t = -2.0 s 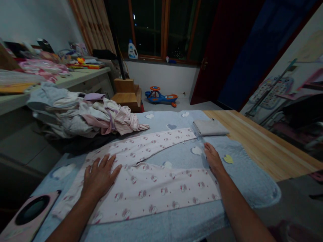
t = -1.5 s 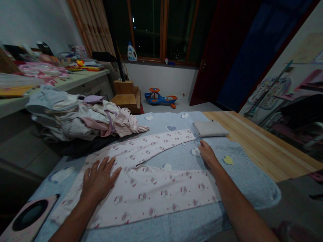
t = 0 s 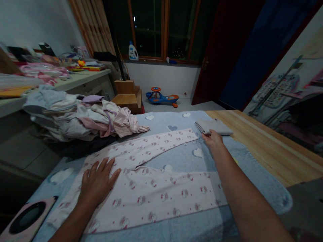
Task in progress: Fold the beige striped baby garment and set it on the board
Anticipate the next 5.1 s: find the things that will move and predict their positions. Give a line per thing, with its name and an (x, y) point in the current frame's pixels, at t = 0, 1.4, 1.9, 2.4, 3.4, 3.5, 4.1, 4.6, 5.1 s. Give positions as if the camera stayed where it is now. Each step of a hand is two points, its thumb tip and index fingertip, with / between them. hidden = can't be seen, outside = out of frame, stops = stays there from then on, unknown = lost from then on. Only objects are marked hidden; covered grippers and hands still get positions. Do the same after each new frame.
left hand: (116, 169)/(113, 160) (115, 170)/(112, 160) (115, 170)/(112, 160) (115, 170)/(112, 161) (116, 170)/(113, 160) (116, 171)/(113, 160) (117, 169)/(113, 160) (114, 168)/(112, 160) (104, 168)/(104, 160)

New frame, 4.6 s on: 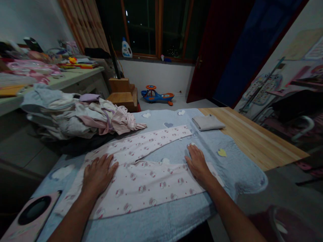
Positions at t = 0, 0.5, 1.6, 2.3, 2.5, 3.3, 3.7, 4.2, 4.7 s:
left hand: (114, 164)/(112, 156) (105, 164)/(104, 157) (93, 162)/(96, 157) (127, 152)/(129, 147) (136, 151)/(135, 144) (127, 150)/(122, 144) (127, 150)/(120, 144) (127, 150)/(120, 144) (124, 149)/(116, 145)
right hand: (187, 157)/(187, 148) (183, 160)/(182, 152) (149, 159)/(148, 149) (148, 147)/(147, 140) (150, 145)/(151, 137) (173, 134)/(176, 129) (171, 132)/(176, 128) (169, 132)/(170, 127) (170, 132)/(173, 127)

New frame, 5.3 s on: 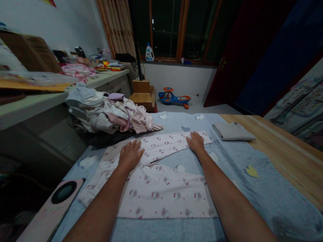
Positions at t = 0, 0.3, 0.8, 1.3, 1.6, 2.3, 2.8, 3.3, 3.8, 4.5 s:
left hand: (142, 150)/(140, 143) (142, 149)/(140, 143) (139, 148)/(140, 145) (139, 176)/(140, 174) (149, 171)/(151, 170) (149, 160)/(149, 161) (149, 160)/(149, 160) (155, 170)/(159, 169) (164, 185)/(166, 167) (165, 181)/(169, 172)
right hand: (188, 137)/(192, 133) (168, 159)/(166, 151) (166, 181)/(163, 169) (169, 177)/(166, 175) (170, 175)/(168, 173) (162, 169)/(163, 167) (164, 166)/(165, 167) (168, 166)/(169, 166) (171, 163)/(173, 166) (176, 171)/(178, 172)

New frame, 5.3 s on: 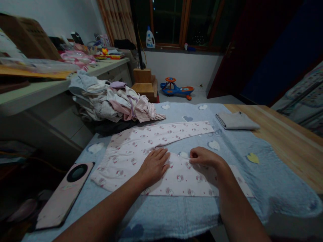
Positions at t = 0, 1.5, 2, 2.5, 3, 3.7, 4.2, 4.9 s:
left hand: (168, 165)/(170, 155) (182, 179)/(186, 164) (181, 178)/(185, 169) (181, 177)/(179, 158) (178, 175)/(177, 157) (178, 175)/(178, 158) (175, 170)/(177, 158) (174, 169)/(176, 157)
right hand: (193, 162)/(193, 163) (219, 166)/(219, 167) (217, 159)/(215, 157) (188, 178)/(185, 162) (196, 177)/(194, 161) (207, 172)/(211, 159) (185, 172)/(178, 164) (182, 158)/(180, 159)

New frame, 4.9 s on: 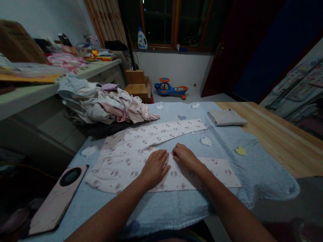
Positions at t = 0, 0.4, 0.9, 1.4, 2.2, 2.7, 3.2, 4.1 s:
left hand: (168, 166)/(169, 155) (168, 166)/(170, 155) (165, 162)/(168, 157) (139, 171)/(138, 157) (126, 165)/(125, 155) (128, 150)/(129, 143) (130, 144)/(132, 141) (129, 136)/(129, 134)
right hand: (175, 156)/(174, 157) (182, 142)/(181, 145) (171, 154)/(164, 147) (167, 160)/(160, 154) (167, 160)/(160, 155) (143, 161)/(138, 155) (141, 168)/(135, 157) (141, 168)/(136, 158)

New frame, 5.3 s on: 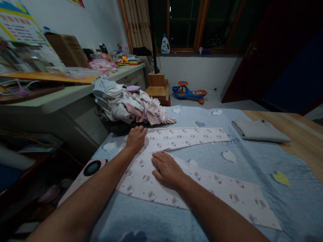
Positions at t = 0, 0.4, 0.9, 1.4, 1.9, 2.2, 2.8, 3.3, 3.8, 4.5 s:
left hand: (145, 135)/(147, 133) (149, 143)/(149, 137) (156, 140)/(154, 132) (147, 141)/(148, 135) (136, 150)/(140, 145) (140, 153)/(139, 145) (142, 165)/(142, 154) (140, 166)/(145, 158) (137, 163)/(140, 154) (128, 164)/(134, 164)

